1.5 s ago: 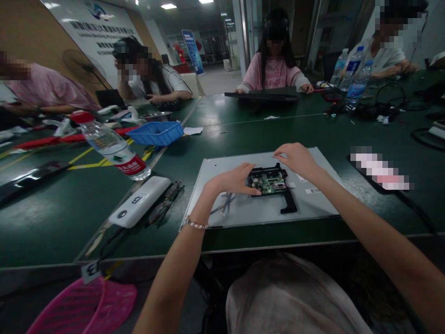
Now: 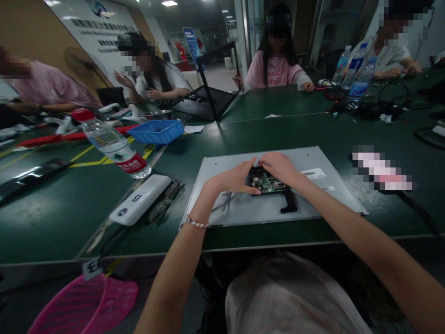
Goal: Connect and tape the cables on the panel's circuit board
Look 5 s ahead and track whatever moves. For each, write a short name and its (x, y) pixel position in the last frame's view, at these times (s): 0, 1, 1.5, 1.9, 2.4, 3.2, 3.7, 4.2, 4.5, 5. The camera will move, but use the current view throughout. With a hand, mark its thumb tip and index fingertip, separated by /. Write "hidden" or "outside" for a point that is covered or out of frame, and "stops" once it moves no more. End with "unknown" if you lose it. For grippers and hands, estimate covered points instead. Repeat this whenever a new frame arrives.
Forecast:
translucent white tape strip: (291, 183) (291, 183) (291, 183) (291, 180) (295, 176) (300, 174) stops
left hand: (259, 194)/(256, 159) (259, 194)/(256, 157) (267, 189)/(265, 156) (279, 193)/(286, 178) (277, 189)/(285, 180) (258, 166)/(259, 168) (253, 158)/(253, 161) (255, 170)/(255, 154) (255, 193)/(259, 161) (255, 195)/(260, 161)
right hand: (262, 164)/(260, 167) (261, 167)/(258, 168) (281, 165)/(277, 166) (293, 184)/(289, 180) (296, 175)/(295, 175) (301, 166)/(299, 167) (299, 167)/(297, 169) (299, 171)/(294, 167) (297, 175)/(293, 172) (302, 170)/(299, 171)

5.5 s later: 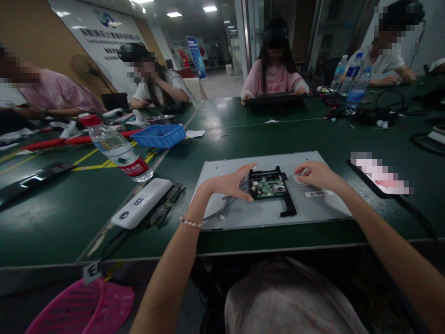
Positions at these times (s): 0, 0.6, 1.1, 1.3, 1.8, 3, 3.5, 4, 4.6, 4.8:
short white tape strip: hidden (256, 166) (261, 161) (263, 159) (281, 165) (281, 162) (280, 166) (271, 166) hidden hidden
right hand: (298, 177)/(296, 175) (258, 168)/(254, 165) (256, 165)/(255, 167) (267, 158)/(267, 161) (285, 167)/(283, 164) (283, 160)/(281, 161) (284, 166)/(282, 168) (274, 165)/(273, 167) (276, 170)/(276, 174) (275, 170)/(276, 174)

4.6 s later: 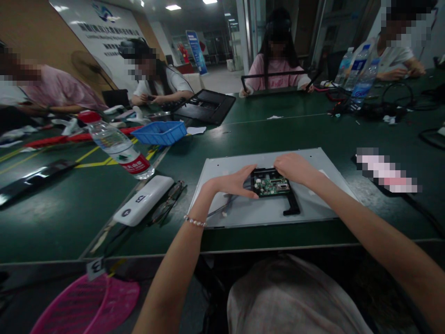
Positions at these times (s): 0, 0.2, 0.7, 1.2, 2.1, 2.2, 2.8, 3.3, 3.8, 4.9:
translucent white tape strip: hidden hidden hidden hidden (304, 178) (304, 177) (295, 181) (294, 184) stops
left hand: (257, 199)/(257, 165) (257, 199)/(257, 165) (257, 199)/(258, 165) (257, 199)/(256, 165) (268, 199)/(275, 168) (268, 198)/(275, 168) (285, 191)/(292, 175) (285, 192)/(294, 184) stops
right hand: (279, 167)/(279, 171) (278, 167)/(278, 171) (280, 167)/(278, 169) (277, 169)/(275, 170) (302, 177)/(301, 176) (302, 175)/(301, 174) (298, 179)/(295, 179) (297, 183)/(293, 183) (296, 186)/(292, 186) (298, 182)/(292, 182)

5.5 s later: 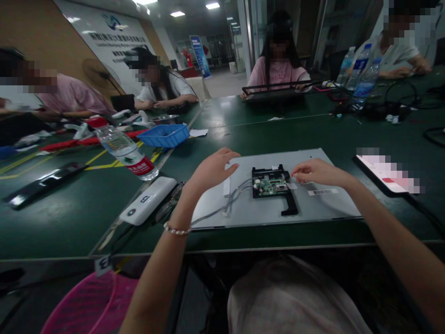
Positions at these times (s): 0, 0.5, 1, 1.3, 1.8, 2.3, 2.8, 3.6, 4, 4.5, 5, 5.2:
long white tape strip: (227, 186) (226, 183) (228, 178) (237, 195) (238, 198) (234, 194) stops
left hand: (238, 166)/(241, 159) (226, 177)/(230, 172) (222, 169)/(222, 169) (230, 184)/(231, 183) (234, 199)/(236, 191) (235, 203)/(237, 194) (237, 198)/(237, 191) (233, 203)/(236, 189) (233, 203)/(235, 189) (234, 201)/(236, 189) stops
right hand: (296, 178)/(292, 179) (297, 178)/(293, 180) (295, 171)/(291, 172) (293, 172)/(288, 174) (268, 194)/(258, 191) (242, 224)/(237, 214) (241, 229)/(239, 216) (239, 220)/(235, 212) (242, 220)/(235, 210) (241, 227)/(236, 214) (242, 228)/(238, 220) (244, 228)/(240, 223)

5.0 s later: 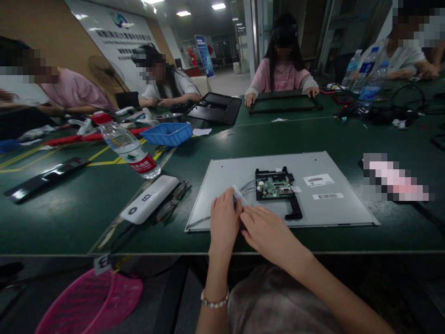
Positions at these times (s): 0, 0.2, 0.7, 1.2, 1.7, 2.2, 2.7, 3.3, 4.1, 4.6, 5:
short white tape strip: (279, 169) (279, 169) (279, 169) (279, 169) (279, 169) (279, 169) (279, 169) (282, 168) (288, 164) stops
translucent white tape strip: (296, 189) (296, 189) (296, 189) (296, 188) (298, 187) (304, 181) stops
long white tape strip: (240, 196) (240, 196) (238, 194) (241, 197) (241, 197) (240, 196) (233, 190) (227, 185) hidden hidden hidden
left hand: (238, 201)/(237, 192) (238, 201)/(238, 194) (237, 199)/(237, 189) (238, 201)/(240, 191) (230, 189)/(229, 180) (233, 187)/(238, 183) (222, 181)/(231, 181) (219, 177)/(226, 173) (266, 197)/(266, 162) (262, 200)/(265, 164) (262, 200)/(263, 165)
right hand: (246, 231)/(241, 222) (247, 230)/(243, 225) (270, 213)/(264, 210) (301, 185)/(296, 185) (300, 186)/(298, 187) (310, 180)/(308, 182) (313, 175)/(311, 176) (281, 173)/(278, 171) (294, 164)/(290, 164) stops

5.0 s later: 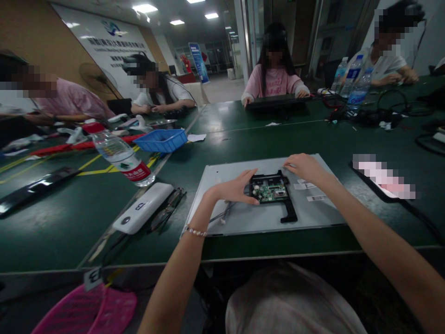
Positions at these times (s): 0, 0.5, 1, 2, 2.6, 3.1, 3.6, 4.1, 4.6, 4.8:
short white tape strip: (284, 167) (281, 168) (276, 166) (257, 172) (259, 171) hidden hidden hidden hidden hidden
left hand: (257, 204)/(258, 169) (258, 204)/(257, 169) (258, 206)/(258, 168) (258, 206)/(258, 169) (258, 206)/(258, 168) (265, 190)/(263, 170) (265, 190)/(264, 175) (266, 190)/(265, 173) (265, 188)/(265, 174) (262, 177)/(265, 173)
right hand: (287, 166)/(285, 168) (285, 169)/(283, 171) (279, 166)/(276, 167) (263, 174)/(261, 178) (266, 170)/(262, 171) (305, 175)/(301, 175) (304, 185)/(300, 182) stops

